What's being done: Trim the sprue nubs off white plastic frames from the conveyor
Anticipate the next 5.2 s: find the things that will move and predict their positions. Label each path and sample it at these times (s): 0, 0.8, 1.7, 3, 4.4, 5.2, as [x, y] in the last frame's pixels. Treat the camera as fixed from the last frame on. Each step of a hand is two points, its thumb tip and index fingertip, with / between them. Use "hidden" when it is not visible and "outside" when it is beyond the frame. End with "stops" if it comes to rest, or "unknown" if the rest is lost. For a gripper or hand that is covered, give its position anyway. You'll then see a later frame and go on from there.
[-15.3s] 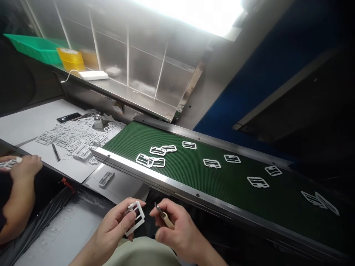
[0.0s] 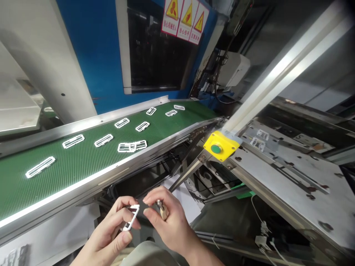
side cutters with tan handles: [162, 210] [147, 216] [141, 212] [142, 219] [143, 217] [147, 215]
white plastic frame: [131, 217] [122, 215] [122, 212] [117, 227] [117, 227] [100, 221]
left hand: [130, 230]/[136, 231] [125, 224]/[124, 225] [125, 220]/[124, 218] [118, 221]/[117, 228] [119, 221]/[121, 228] [120, 219]/[119, 205]
right hand: [146, 209]/[145, 206] [129, 218]/[132, 219] [136, 212]/[134, 198] [132, 234]/[133, 221] [122, 242]/[127, 228] [135, 235]/[137, 229]

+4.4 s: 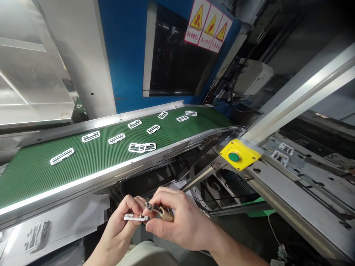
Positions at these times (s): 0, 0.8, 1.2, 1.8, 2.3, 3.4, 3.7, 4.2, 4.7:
side cutters with tan handles: [161, 211] [163, 212] [169, 223] [166, 220] [165, 216] [159, 209] [165, 200] [169, 208] [182, 203]
white plastic frame: [136, 217] [121, 209] [121, 196] [144, 209] [145, 208] [142, 204] [143, 208] [145, 218] [155, 200]
left hand: [139, 212]/[139, 219] [138, 210]/[137, 198] [140, 195]/[137, 192] [140, 218]/[148, 190] [144, 217]/[150, 190] [142, 211]/[145, 187] [138, 218]/[149, 191] [130, 223]/[161, 210] [146, 206]/[149, 198]
right hand: [143, 230]/[146, 219] [152, 228]/[154, 223] [160, 240]/[155, 237] [165, 225]/[161, 202] [164, 217]/[159, 200] [160, 212]/[158, 198] [164, 202]/[161, 191] [156, 217]/[158, 208] [170, 199]/[172, 202]

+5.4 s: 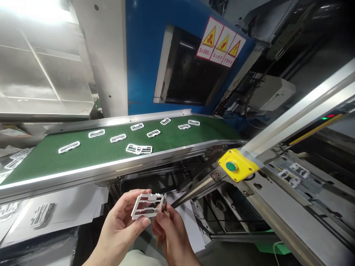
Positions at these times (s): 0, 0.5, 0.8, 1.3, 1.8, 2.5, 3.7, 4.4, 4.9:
side cutters with tan handles: [164, 210] [163, 209] [142, 198] [91, 187] [75, 191] [104, 178] hidden [125, 147] [125, 150]
white plastic frame: [148, 205] [146, 204] [125, 210] [79, 209] [67, 214] hidden [37, 191] hidden hidden
white plastic frame: [69, 147] [69, 147] [69, 147] [69, 147] [69, 147] [69, 147] [69, 147] [108, 153] [111, 155]
left hand: [151, 215]/[143, 194] [136, 206]/[137, 196] [107, 217]/[111, 211] [63, 222]/[66, 213] [38, 224]/[52, 216] unknown
right hand: [158, 208]/[155, 216] [154, 205]/[153, 213] [133, 201]/[138, 207] [80, 194]/[88, 198] [59, 201]/[69, 202] [95, 183]/[98, 185] unknown

